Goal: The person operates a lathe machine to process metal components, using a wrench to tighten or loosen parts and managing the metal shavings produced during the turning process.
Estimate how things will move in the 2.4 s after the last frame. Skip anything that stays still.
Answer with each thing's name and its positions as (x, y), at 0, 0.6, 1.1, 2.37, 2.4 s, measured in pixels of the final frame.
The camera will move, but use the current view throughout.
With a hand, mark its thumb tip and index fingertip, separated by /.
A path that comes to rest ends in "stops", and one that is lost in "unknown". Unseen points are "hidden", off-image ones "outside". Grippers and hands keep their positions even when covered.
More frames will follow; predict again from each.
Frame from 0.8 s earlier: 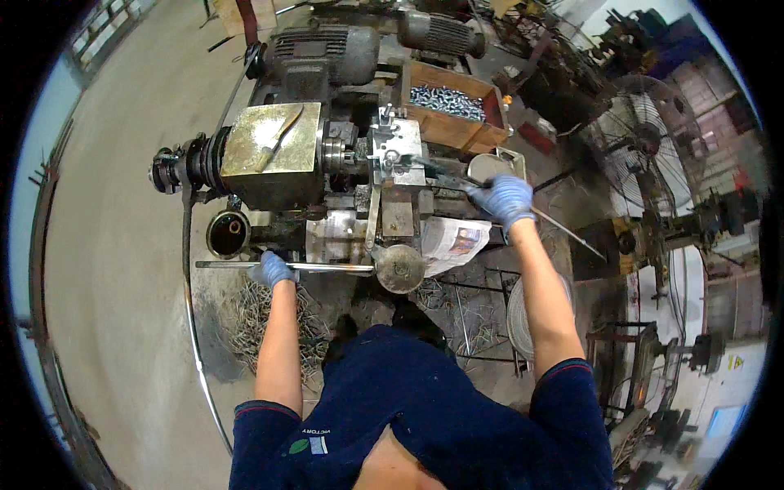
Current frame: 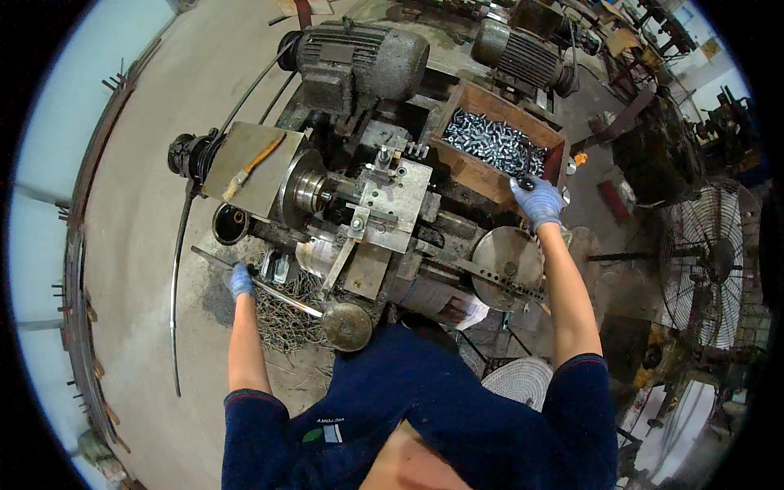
steel feed lever with round hub: (257, 283) (264, 286) (246, 287) (235, 297) (236, 295)
long lever with perforated bar and rod handle: (537, 296) (547, 301) (542, 313) (515, 353) (515, 353)
metal lathe tool slide: (392, 202) (395, 205) (384, 204) (371, 217) (371, 217)
left hand: (239, 264)/(241, 266) (238, 264)/(241, 264) (226, 259)/(228, 256) (227, 267)/(220, 260) (227, 266)/(221, 260)
right hand: (512, 182)/(527, 181) (568, 308)/(582, 304) (574, 357)/(583, 356) (483, 420)/(486, 429) (482, 421)/(486, 430)

